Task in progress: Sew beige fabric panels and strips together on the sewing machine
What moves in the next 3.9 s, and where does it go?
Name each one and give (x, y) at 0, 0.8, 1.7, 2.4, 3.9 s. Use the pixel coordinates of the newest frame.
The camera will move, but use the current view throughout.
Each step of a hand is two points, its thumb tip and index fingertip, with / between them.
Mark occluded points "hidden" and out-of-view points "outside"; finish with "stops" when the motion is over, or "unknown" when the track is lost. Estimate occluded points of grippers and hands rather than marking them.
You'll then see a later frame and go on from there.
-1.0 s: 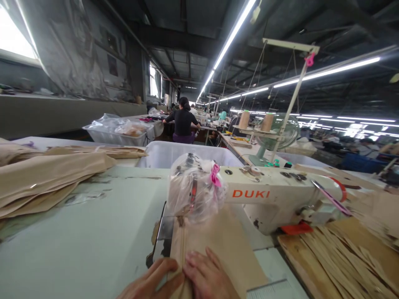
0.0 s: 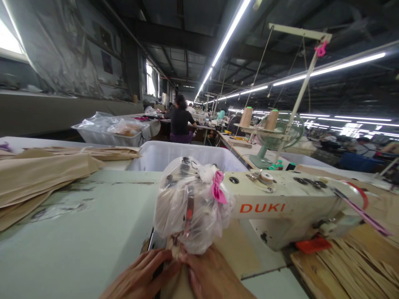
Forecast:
beige fabric panel with zipper strip: (215, 257) (206, 251) (200, 293) (224, 287) (230, 288)
left hand: (167, 293)/(187, 263) (173, 295)/(185, 249) (161, 282)/(177, 256) outside/(178, 258) (167, 292)/(180, 249)
right hand: (186, 268)/(173, 261) (194, 257)/(179, 240) (187, 251)/(183, 231) (180, 270)/(176, 242) (180, 259)/(176, 235)

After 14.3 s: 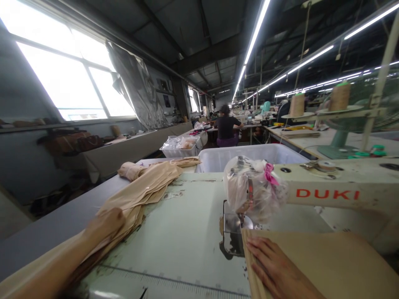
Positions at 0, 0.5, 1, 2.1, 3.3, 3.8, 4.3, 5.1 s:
beige fabric panel with zipper strip: (312, 267) (307, 267) outside (342, 288) (326, 292) (320, 272) (310, 257) (306, 255)
long beige fabric panel: (78, 245) (122, 246) (182, 248) hidden (207, 261) (214, 246) (216, 234) (215, 232)
right hand: (254, 264)/(243, 245) (252, 265)/(244, 246) (255, 269)/(245, 247) (264, 276)/(242, 257) (261, 280)/(243, 246) (261, 249)/(245, 231) (255, 246)/(243, 227) (255, 247)/(243, 226)

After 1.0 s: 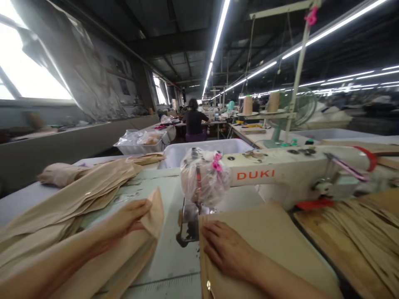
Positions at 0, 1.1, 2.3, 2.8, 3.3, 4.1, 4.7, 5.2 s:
beige fabric panel with zipper strip: (259, 249) (261, 241) (249, 248) (248, 235) (244, 226) (242, 225) (249, 242) (256, 256)
long beige fabric panel: (115, 253) hidden (153, 257) (161, 240) (166, 227) (166, 226) (158, 248) outside
right hand: (204, 249)/(198, 232) (213, 252)/(196, 242) (208, 256)/(195, 232) (211, 230)/(199, 218) (208, 229)/(199, 215) (207, 230)/(199, 214) (214, 237)/(204, 225) outside

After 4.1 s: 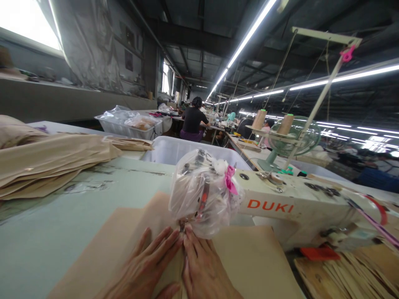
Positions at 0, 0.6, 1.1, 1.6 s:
beige fabric panel with zipper strip: (237, 267) outside outside outside
long beige fabric panel: (131, 257) (113, 292) outside outside
left hand: (172, 277)/(185, 239) outside/(180, 258) unknown
right hand: (187, 261)/(180, 234) (198, 281)/(187, 257) outside outside

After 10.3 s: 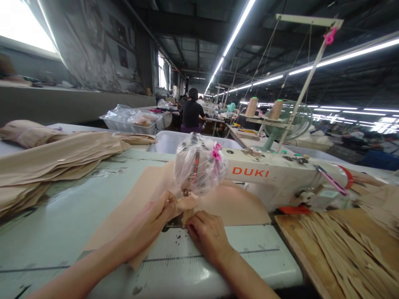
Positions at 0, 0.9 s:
left hand: (176, 202)/(173, 212) (173, 244)/(185, 241)
right hand: (190, 224)/(190, 228) (192, 238)/(193, 238)

